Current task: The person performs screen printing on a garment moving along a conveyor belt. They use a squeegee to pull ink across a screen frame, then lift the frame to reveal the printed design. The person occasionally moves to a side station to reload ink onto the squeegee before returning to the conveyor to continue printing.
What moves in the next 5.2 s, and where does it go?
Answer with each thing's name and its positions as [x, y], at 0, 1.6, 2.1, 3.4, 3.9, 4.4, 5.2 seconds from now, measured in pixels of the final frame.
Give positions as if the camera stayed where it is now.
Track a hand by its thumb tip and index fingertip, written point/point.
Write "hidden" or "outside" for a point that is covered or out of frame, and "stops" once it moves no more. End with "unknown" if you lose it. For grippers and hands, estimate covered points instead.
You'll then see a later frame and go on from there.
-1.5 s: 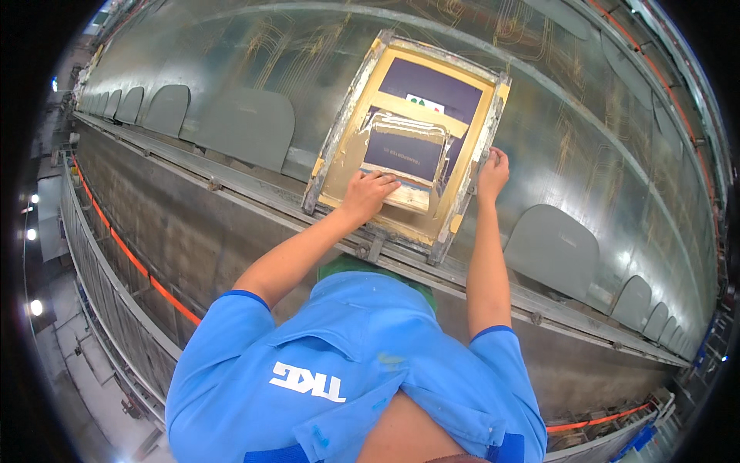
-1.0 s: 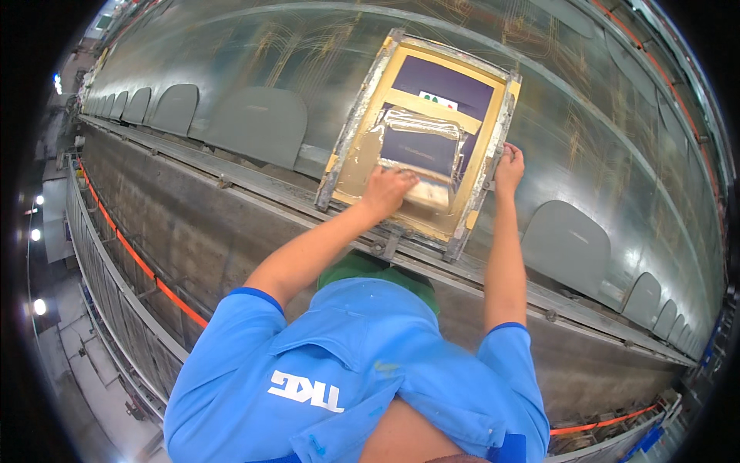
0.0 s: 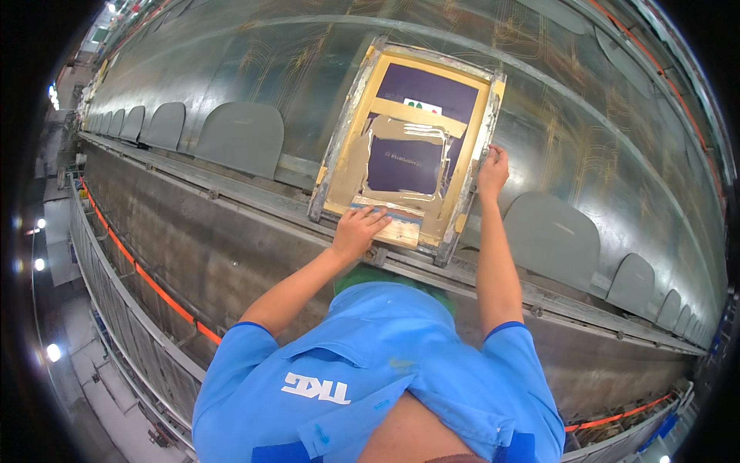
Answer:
screen printing frame: [409, 146] [406, 147] [399, 142] [399, 138] [393, 130] [381, 136] [387, 137]
wooden squeegee: [386, 225] [398, 208] [377, 209] [392, 179] [390, 192] [360, 206] [374, 182]
left hand: [373, 225]/[390, 214] [384, 219]/[403, 203] [358, 215]/[376, 201] [374, 178]/[391, 170] [373, 203]/[387, 183] [343, 213]/[359, 199] [357, 174]/[373, 169]
right hand: [493, 152]/[492, 149] [493, 150]/[493, 147] [476, 143]/[473, 140] [483, 136]/[481, 133] [481, 132]/[480, 128] [460, 138]/[459, 135] [465, 140]/[465, 137]

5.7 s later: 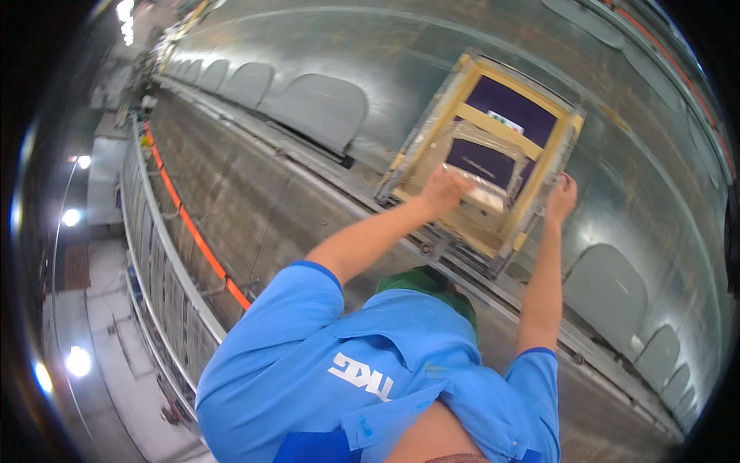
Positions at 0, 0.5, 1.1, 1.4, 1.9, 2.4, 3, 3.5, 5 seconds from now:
screen printing frame: [483, 160] [489, 149] [438, 74] [450, 66] [455, 59] [445, 62] [443, 90] [472, 67] [513, 84]
wooden squeegee: [475, 189] [466, 213] [406, 137] [395, 153] [445, 51] [440, 47] [414, 152] [437, 142] [483, 143]
left hand: [460, 188]/[475, 184] [445, 216]/[465, 202] [380, 146]/[404, 128] [370, 151]/[396, 138] [423, 52]/[441, 47] [411, 48]/[432, 45] [389, 156]/[413, 138] [406, 146]/[436, 131] [466, 139]/[489, 134]
right hand: [566, 176]/[564, 173] [573, 162]/[571, 158] [547, 82]/[546, 81] [557, 75]/[556, 75] [554, 68]/[552, 69] [550, 67]/[548, 68] [550, 97]/[551, 94] [573, 88]/[569, 88] [590, 108]/[588, 105]

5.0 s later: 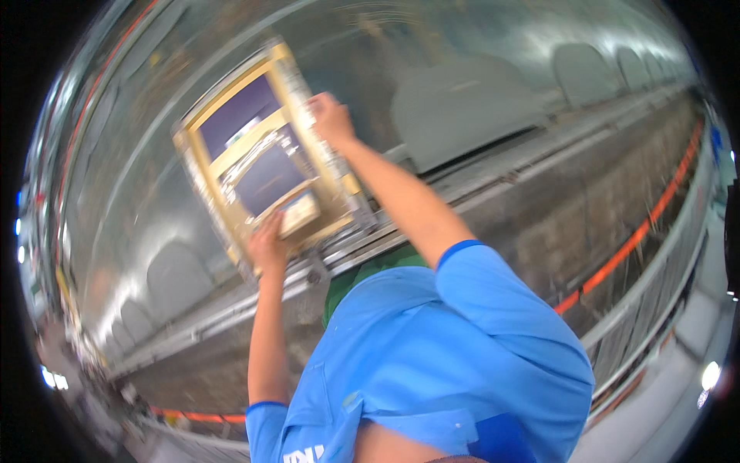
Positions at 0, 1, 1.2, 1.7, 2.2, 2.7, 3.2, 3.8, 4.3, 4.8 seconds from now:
screen printing frame: [264, 162] [232, 189] [240, 181] [233, 175] [234, 180] [229, 204] [193, 210] [195, 209] [187, 228] [203, 230]
wooden squeegee: [289, 216] [265, 263] [265, 260] [239, 198] [234, 193] [257, 265] [228, 267] [228, 293] [186, 237] [193, 227]
left hand: [279, 227]/[285, 208] [256, 282]/[256, 258] [257, 273]/[260, 252] [229, 212]/[234, 195] [223, 208]/[228, 189] [251, 283]/[248, 262] [226, 285]/[221, 266] [217, 307]/[217, 290] [184, 253]/[183, 236] [188, 245]/[191, 229]
right hand: [319, 103]/[317, 101] [287, 132]/[286, 129] [295, 123]/[295, 120] [288, 121]/[288, 119] [288, 124]/[287, 123] [266, 139]/[266, 135] [236, 150]/[235, 147] [229, 160]/[230, 156] [226, 170]/[227, 166] [240, 174]/[240, 170]

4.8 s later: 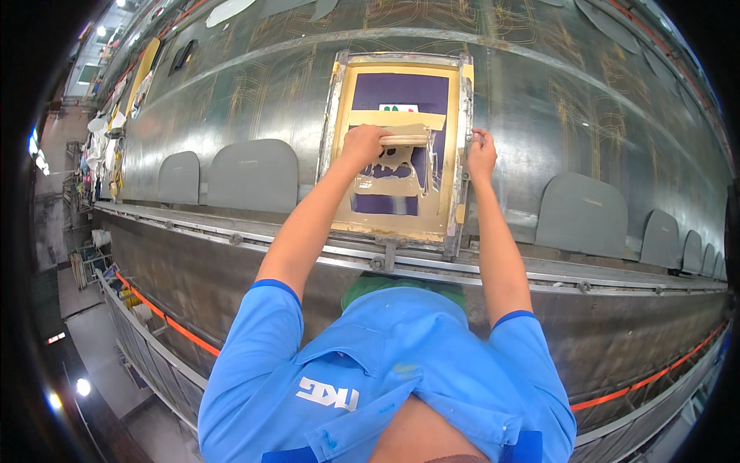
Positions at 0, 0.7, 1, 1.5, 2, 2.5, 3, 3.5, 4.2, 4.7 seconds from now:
screen printing frame: [397, 148] [347, 145] [279, 143] [287, 151] [290, 153] [289, 150] [268, 142] [261, 128] [231, 125] [226, 134]
wooden squeegee: [395, 139] [340, 206] [269, 198] [274, 170] [278, 191] [276, 194] [260, 194] [250, 194] [224, 163] [223, 147]
left hand: [376, 150]/[391, 140] [326, 216]/[336, 200] [261, 209]/[269, 194] [261, 177]/[271, 166] [265, 189]/[275, 181] [264, 196]/[273, 187] [250, 205]/[256, 191] [238, 203]/[245, 189] [212, 168]/[220, 156] [210, 153]/[220, 143]
right hand: [477, 135]/[475, 131] [427, 120]/[426, 117] [338, 121]/[340, 120] [342, 125]/[344, 125] [347, 129]/[348, 127] [345, 125]/[345, 124] [316, 121]/[320, 118] [315, 104]/[317, 102] [279, 105]/[281, 102] [272, 110]/[275, 108]

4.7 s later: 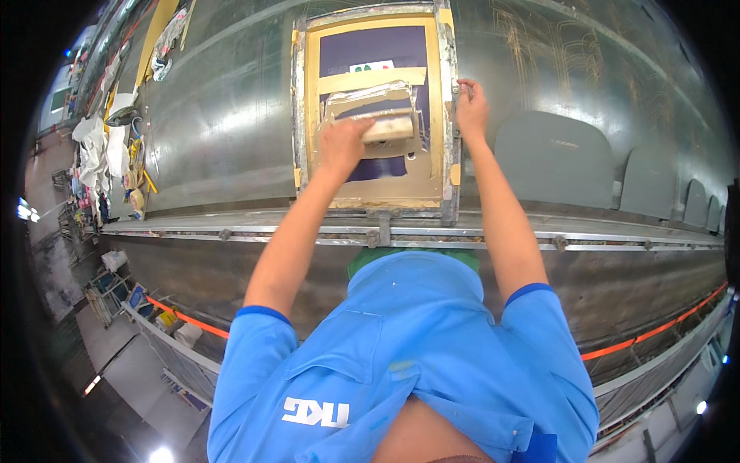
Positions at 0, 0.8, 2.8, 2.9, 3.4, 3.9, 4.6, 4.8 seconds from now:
wooden squeegee: [379, 128] [489, 140] [617, 17] [615, 22] [629, 9] [630, 14] [644, 20] [645, 21]
left hand: [356, 135]/[373, 122] [476, 147]/[488, 133] [598, 20]/[594, 10] [600, 24]/[599, 12] [627, 11]/[626, 0] unknown
right hand: [463, 87]/[460, 84] [630, 172]/[629, 171] [642, 33]/[633, 10] [635, 41]/[629, 17] [642, 41]/[638, 24] [645, 43]/[640, 24] [656, 45]/[652, 25] [657, 46]/[653, 26]

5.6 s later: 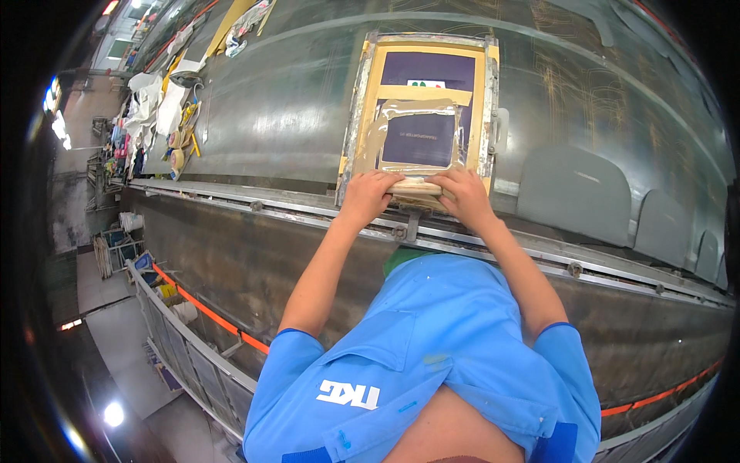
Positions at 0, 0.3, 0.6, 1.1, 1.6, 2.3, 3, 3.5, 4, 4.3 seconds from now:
screen printing frame: [421, 122] [421, 122] [424, 125] [425, 118] [424, 118] [421, 115] [264, 117] [220, 249] [190, 273] [199, 277]
wooden squeegee: [414, 188] [375, 150] [362, 132] [385, 103] [417, 109] [349, 145] [221, 246] [181, 289] [150, 301] [153, 312]
left hand: [390, 195]/[400, 175] [371, 169]/[365, 161] [365, 150]/[358, 148] [383, 123]/[380, 118] [397, 119]/[416, 103] [337, 144]/[340, 142] [194, 181]/[211, 168] [185, 269]/[192, 264] [143, 303]/[152, 304] [146, 315]/[158, 317]
right hand: [441, 197]/[430, 176] [492, 112]/[504, 100] [504, 113]/[501, 108] [504, 104]/[499, 97] [501, 101]/[496, 93] [506, 108]/[500, 100] [299, 130]/[299, 119] [208, 267]/[204, 266] [175, 292]/[176, 291] [147, 286]/[151, 288]

